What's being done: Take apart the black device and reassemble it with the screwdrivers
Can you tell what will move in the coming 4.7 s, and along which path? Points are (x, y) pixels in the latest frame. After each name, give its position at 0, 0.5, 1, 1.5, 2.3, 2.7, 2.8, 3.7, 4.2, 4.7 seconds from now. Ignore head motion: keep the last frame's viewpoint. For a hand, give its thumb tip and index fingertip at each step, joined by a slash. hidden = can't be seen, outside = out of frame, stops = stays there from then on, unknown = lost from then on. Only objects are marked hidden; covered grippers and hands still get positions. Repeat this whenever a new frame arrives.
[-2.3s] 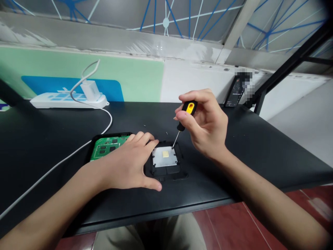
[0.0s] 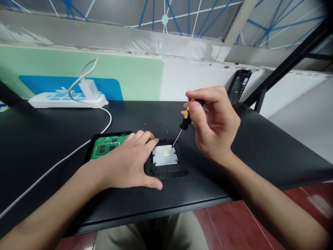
black and yellow screwdriver: (186, 123) (187, 121) (188, 122) (187, 123) (191, 109) (187, 110) (185, 110) (192, 113) (192, 127) (190, 129)
small black screw: (172, 147) (173, 147) (172, 147) (173, 146) (171, 132) (163, 131) (159, 131) hidden hidden hidden
left hand: (163, 184)/(160, 143) (164, 184)/(162, 144) (163, 184)/(160, 143) (162, 184)/(159, 142) (162, 184)/(160, 143) (167, 174)/(160, 141) (162, 152)/(155, 136) (150, 133)/(147, 133) (157, 176)/(157, 145) (154, 182)/(155, 146)
right hand: (195, 106)/(186, 95) (200, 105)/(192, 90) (207, 104)/(192, 90) (195, 108)/(189, 94) (199, 99)/(205, 84) (195, 101)/(203, 87) (194, 100)/(203, 88) (198, 98)/(204, 85) (191, 110)/(193, 93) (188, 113)/(191, 97)

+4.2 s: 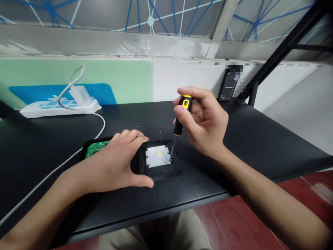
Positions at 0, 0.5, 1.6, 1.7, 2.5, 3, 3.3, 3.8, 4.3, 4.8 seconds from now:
black and yellow screwdriver: (179, 127) (177, 130) (178, 137) stops
right hand: (176, 110)/(178, 93) (174, 114)/(175, 97) (173, 128)/(175, 116) (172, 127)/(174, 117) (191, 120)/(172, 111) (176, 133)/(174, 117) (193, 117)/(177, 105) (197, 117)/(174, 106) (184, 123)/(174, 110) (181, 121)/(174, 109)

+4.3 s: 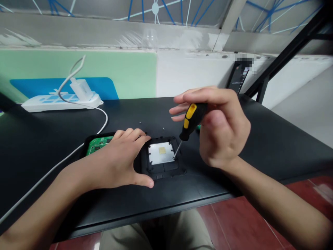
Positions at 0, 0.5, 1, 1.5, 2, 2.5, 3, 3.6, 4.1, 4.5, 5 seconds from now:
black and yellow screwdriver: (186, 132) (186, 132) (187, 130) (188, 130) (185, 127) (184, 129) (190, 113) (178, 111) (185, 107) (170, 124) (165, 127)
black plastic device cover: (162, 158) (162, 158) (162, 158) (162, 159) (162, 158) (162, 158) (162, 158) (162, 159) (162, 159) (163, 159) (168, 163)
small black screw: (174, 158) (174, 158) (173, 157) (172, 158) (172, 158) (172, 158) (162, 140) (153, 130) hidden hidden hidden
left hand: (152, 180)/(152, 143) (152, 180)/(152, 143) (152, 180)/(152, 143) (152, 181)/(152, 143) (152, 181)/(152, 144) (152, 181)/(153, 144) (153, 182)/(153, 143) (158, 158)/(157, 136) (160, 160)/(156, 139) (154, 182)/(155, 147) (160, 186)/(158, 149)
right hand: (194, 118)/(182, 103) (189, 115)/(183, 102) (201, 107)/(189, 94) (208, 107)/(187, 97) (198, 110)/(187, 90) (183, 117)/(182, 95) (197, 98)/(204, 75) (182, 99)/(190, 89) (193, 95)/(201, 78) (167, 114)/(176, 86) (160, 121)/(169, 90)

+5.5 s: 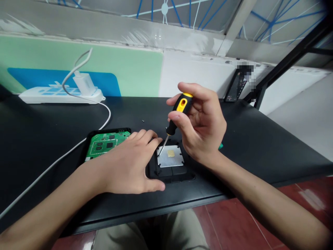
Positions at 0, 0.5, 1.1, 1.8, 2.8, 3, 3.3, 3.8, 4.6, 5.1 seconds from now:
black and yellow screwdriver: (174, 125) (173, 125) (173, 125) (164, 126) (161, 130) (164, 130) (165, 130) stops
left hand: (163, 184)/(161, 149) (163, 183)/(161, 149) (164, 183)/(161, 150) (165, 183)/(164, 148) (164, 184)/(164, 151) (164, 185)/(163, 148) (164, 185)/(163, 147) (164, 184)/(166, 145) (165, 184)/(165, 146) (164, 185)/(163, 148)
right hand: (169, 117)/(179, 87) (168, 118)/(181, 89) (169, 117)/(178, 89) (165, 117)/(158, 90) (159, 116)/(148, 107) (168, 112)/(148, 105) (173, 111)/(154, 98) (179, 116)/(162, 102) (184, 116)/(164, 100) (162, 123)/(162, 103)

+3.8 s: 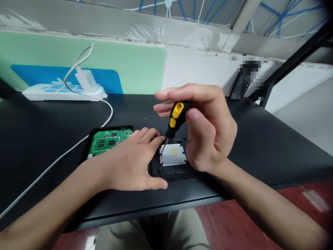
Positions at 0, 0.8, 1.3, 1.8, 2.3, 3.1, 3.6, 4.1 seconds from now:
black and yellow screwdriver: (172, 129) (174, 128) (173, 128) (174, 128) (177, 126) (177, 127) (178, 128) (178, 125)
right hand: (186, 112)/(167, 98) (191, 113)/(170, 96) (167, 120)/(167, 99) (179, 113)/(169, 97) (196, 110)/(184, 83) (195, 110)/(176, 83) (184, 109)/(177, 89) (182, 109)/(179, 81)

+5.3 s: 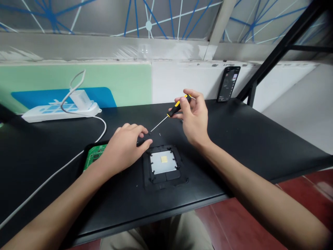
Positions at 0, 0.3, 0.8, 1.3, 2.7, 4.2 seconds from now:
black and yellow screwdriver: (171, 112) (173, 112) (185, 121) (186, 142) (198, 142) (198, 142)
silver metal plate with yellow pad: (163, 162) (163, 162) (163, 162) (163, 162) (164, 162) (159, 144)
left hand: (151, 140)/(147, 136) (149, 133)/(147, 135) (150, 141)/(147, 138) (159, 175)/(158, 154) (157, 173)/(159, 161) (148, 151)/(148, 133)
right hand: (182, 97)/(184, 92) (183, 96)/(186, 91) (177, 104)/(177, 101) (174, 125)/(175, 122) (165, 177)/(161, 149) (167, 159)/(169, 131)

